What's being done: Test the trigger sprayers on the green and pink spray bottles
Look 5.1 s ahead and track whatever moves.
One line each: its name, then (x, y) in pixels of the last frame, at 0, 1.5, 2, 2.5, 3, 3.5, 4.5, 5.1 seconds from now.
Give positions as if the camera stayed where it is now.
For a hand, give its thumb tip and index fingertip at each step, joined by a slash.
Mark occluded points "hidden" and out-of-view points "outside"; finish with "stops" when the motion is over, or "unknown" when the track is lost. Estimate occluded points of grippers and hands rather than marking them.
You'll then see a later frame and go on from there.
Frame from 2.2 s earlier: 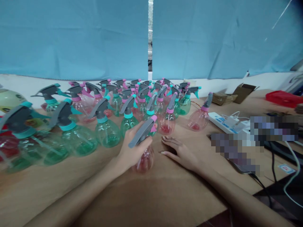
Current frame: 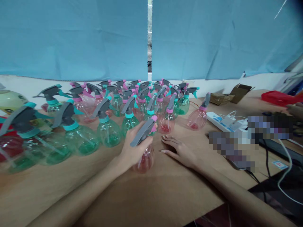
pink spray bottle with grey trigger head: (143, 150) (191, 139) (190, 120) (184, 114) stops
pink spray bottle with grey trigger head: (198, 115) (198, 115) (198, 115) (198, 115) (198, 115) (211, 116) (141, 151) (138, 154)
left hand: (150, 137)/(152, 134) (200, 137)/(190, 118) (180, 149)/(180, 143) (181, 153)/(180, 143) (181, 152)/(180, 142) (181, 151)/(180, 142) (153, 137)/(151, 124) (145, 139)/(149, 132)
right hand: (164, 153)/(161, 141) (185, 154)/(188, 136) (188, 124)/(194, 115) (181, 118)/(187, 110) (204, 110)/(209, 105) (212, 111)/(212, 110) (135, 158)/(145, 146) (160, 152)/(157, 146)

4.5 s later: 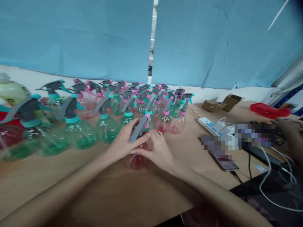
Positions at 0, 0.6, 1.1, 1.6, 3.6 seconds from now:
left hand: (149, 135)/(149, 123) (142, 136)/(146, 130) (140, 136)/(144, 134) stops
right hand: (132, 152)/(142, 142) (155, 151)/(153, 146) (153, 154)/(150, 147) stops

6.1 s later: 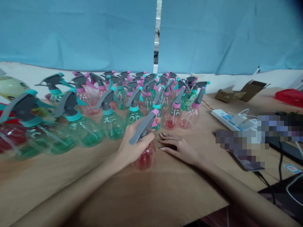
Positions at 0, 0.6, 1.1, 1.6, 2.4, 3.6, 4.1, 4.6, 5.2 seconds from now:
left hand: (151, 133)/(158, 126) (150, 133)/(157, 132) (149, 133)/(157, 128) (150, 134)/(151, 136) (150, 134)/(153, 132) stops

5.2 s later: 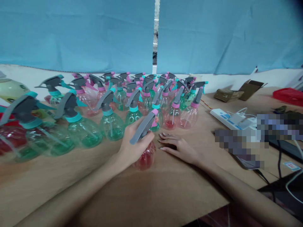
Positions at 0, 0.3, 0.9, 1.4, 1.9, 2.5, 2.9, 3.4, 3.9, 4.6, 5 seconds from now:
pink spray bottle with grey trigger head: (144, 146) (144, 146) (144, 146) (143, 146) (143, 148) (145, 147) (154, 147) (211, 141) (219, 128) (208, 112) (206, 110)
left hand: (150, 133)/(153, 131) (150, 133)/(151, 133) (150, 132)/(154, 129) (149, 131)/(154, 130) (150, 131)/(154, 129) (150, 131)/(155, 124) (160, 131)/(165, 120) (227, 134)/(216, 117) (196, 151)/(196, 137) (187, 153)/(188, 144) (187, 153)/(189, 144)
right hand: (163, 150)/(158, 142) (163, 150)/(158, 142) (163, 150)/(158, 142) (163, 150)/(158, 143) (163, 150)/(158, 142) (162, 155)/(157, 142) (162, 168)/(160, 136) (198, 155)/(201, 132) (214, 134)/(218, 122) (203, 115)/(209, 106) (201, 114)/(206, 103)

